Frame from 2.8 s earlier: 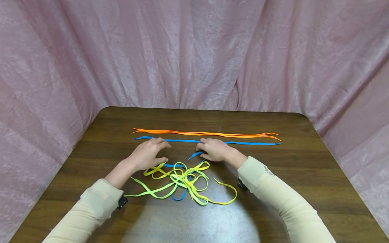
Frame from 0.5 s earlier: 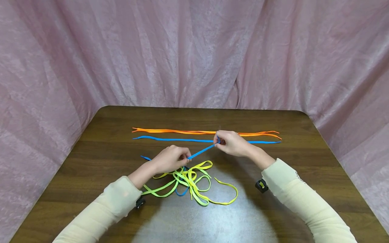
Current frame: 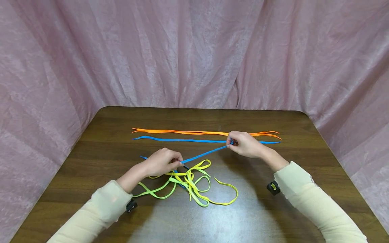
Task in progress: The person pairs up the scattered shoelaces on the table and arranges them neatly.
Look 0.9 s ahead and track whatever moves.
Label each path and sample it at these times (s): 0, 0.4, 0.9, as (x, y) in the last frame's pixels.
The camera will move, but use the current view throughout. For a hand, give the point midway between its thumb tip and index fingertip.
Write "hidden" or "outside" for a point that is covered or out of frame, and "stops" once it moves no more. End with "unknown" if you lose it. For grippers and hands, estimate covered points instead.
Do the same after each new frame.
blue shoelace: (184, 162) (189, 155) (198, 150)
left hand: (180, 165) (171, 160) (157, 155)
right hand: (226, 146) (238, 146) (253, 146)

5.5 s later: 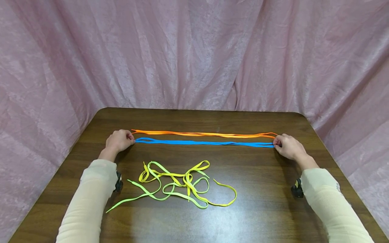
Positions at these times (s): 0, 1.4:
left hand: (132, 141) (142, 144)
right hand: (273, 146) (255, 152)

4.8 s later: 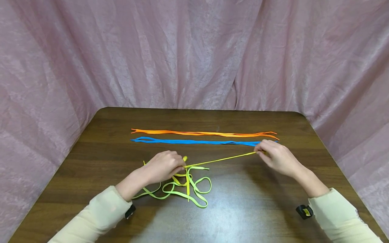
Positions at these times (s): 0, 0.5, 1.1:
yellow shoelace: (198, 164) (201, 157) (204, 153)
left hand: (181, 169) (170, 162) (155, 156)
right hand: (255, 153) (266, 150) (273, 151)

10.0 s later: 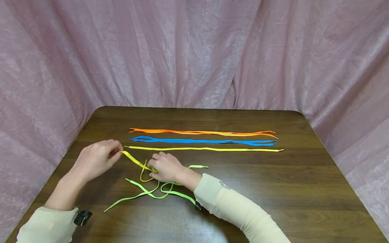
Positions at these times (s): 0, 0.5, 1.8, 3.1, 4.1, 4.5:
yellow shoelace: (148, 169) (152, 168) (174, 164) (189, 158) (193, 156) (195, 156)
left hand: (119, 153) (116, 154) (112, 155) stops
right hand: (149, 172) (156, 170) (184, 167) (234, 161) (268, 158) (273, 157)

